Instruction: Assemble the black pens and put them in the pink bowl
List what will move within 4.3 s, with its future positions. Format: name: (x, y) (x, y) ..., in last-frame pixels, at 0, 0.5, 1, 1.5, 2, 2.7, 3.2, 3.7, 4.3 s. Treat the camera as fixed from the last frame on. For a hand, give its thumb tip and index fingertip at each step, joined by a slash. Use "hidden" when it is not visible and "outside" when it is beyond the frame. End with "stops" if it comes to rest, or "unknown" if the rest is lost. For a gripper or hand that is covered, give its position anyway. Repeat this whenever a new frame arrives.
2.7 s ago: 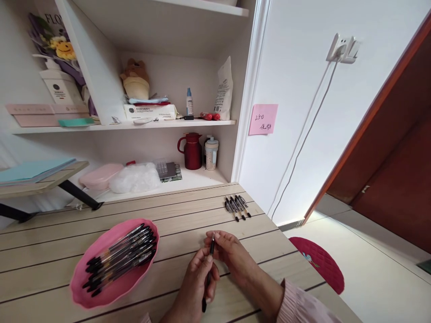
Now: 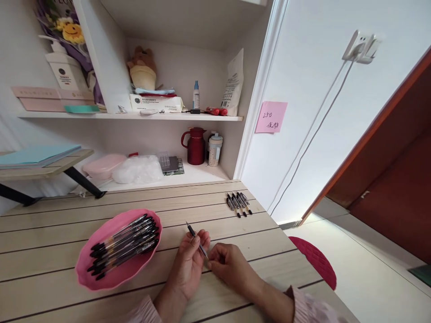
black pen with clear barrel: (199, 246) (227, 205) (228, 206) (229, 207) (231, 207) (229, 205) (233, 207) stops
left hand: (201, 239)/(197, 234) (201, 239)/(203, 231) (204, 240)/(205, 233) (204, 240)/(206, 233) (207, 247)/(208, 237) (209, 247)/(209, 239) (206, 246)/(205, 236) (130, 248)/(134, 251) (226, 245)/(226, 251)
right hand: (213, 266)/(214, 270) (234, 215)/(232, 217) (234, 216)/(233, 214) (237, 211)/(238, 215) (239, 221)/(241, 222) (234, 215)/(234, 216) (230, 253)/(229, 252) (211, 263)/(210, 266) (226, 233)/(221, 236)

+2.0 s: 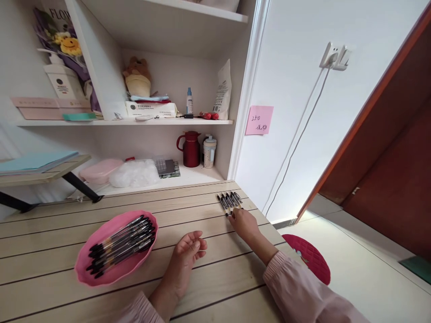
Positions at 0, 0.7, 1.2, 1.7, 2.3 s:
left hand: (199, 242)/(201, 233) (201, 242)/(202, 235) (198, 240)/(198, 232) (128, 246)/(131, 249) (217, 239)/(217, 245)
right hand: (231, 218)/(233, 219) (227, 213)/(227, 214) (222, 248)/(222, 248) (204, 258)/(204, 261) (217, 227)/(213, 232)

